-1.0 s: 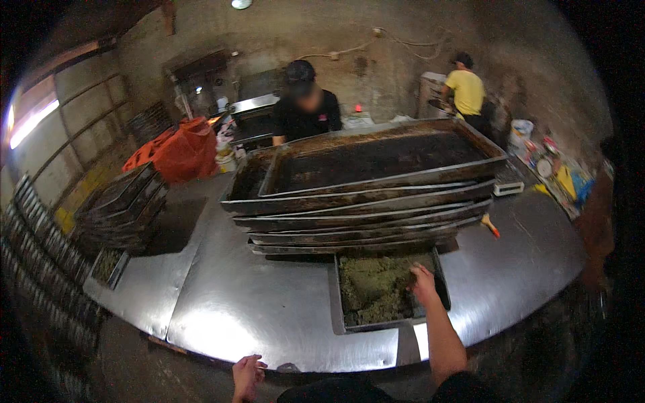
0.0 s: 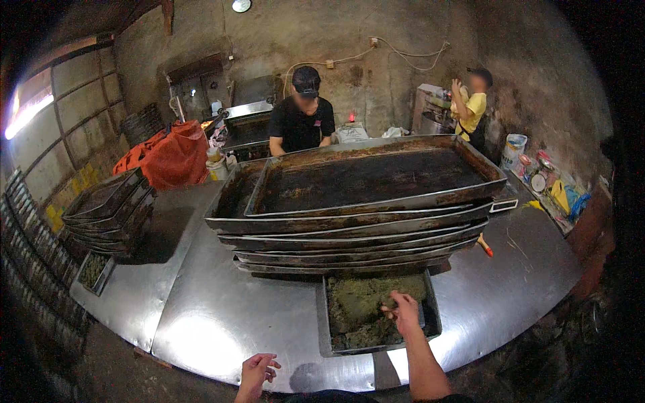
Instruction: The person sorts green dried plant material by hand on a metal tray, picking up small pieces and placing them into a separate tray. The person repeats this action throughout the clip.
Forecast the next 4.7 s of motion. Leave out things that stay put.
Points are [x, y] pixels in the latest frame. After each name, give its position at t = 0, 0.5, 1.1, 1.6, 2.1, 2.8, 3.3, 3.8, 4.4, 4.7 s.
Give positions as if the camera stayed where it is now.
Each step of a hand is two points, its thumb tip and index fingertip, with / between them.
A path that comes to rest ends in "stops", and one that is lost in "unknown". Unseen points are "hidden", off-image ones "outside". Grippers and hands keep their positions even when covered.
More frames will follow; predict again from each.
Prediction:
small lump of green plant material: [391, 302] [390, 312] [391, 307] [388, 307] [385, 311] [380, 317] [330, 321] [336, 324] [342, 315] [353, 314]
left hand: [270, 355]/[274, 357] [262, 354]/[268, 356] [300, 338]/[305, 340] [342, 326]/[346, 329] [344, 319]/[348, 323] [373, 310]/[375, 304] [330, 310]/[336, 314] [336, 313]/[342, 317] [342, 305]/[346, 307] [351, 303]/[356, 307]
right hand: [394, 292]/[393, 291] [393, 293]/[389, 301] [394, 296]/[390, 293] [384, 307]/[382, 298] [401, 286]/[397, 305] [371, 319]/[373, 308] [392, 301]/[391, 292] [386, 305]/[379, 295] [384, 299]/[384, 294] [388, 296]/[389, 294]

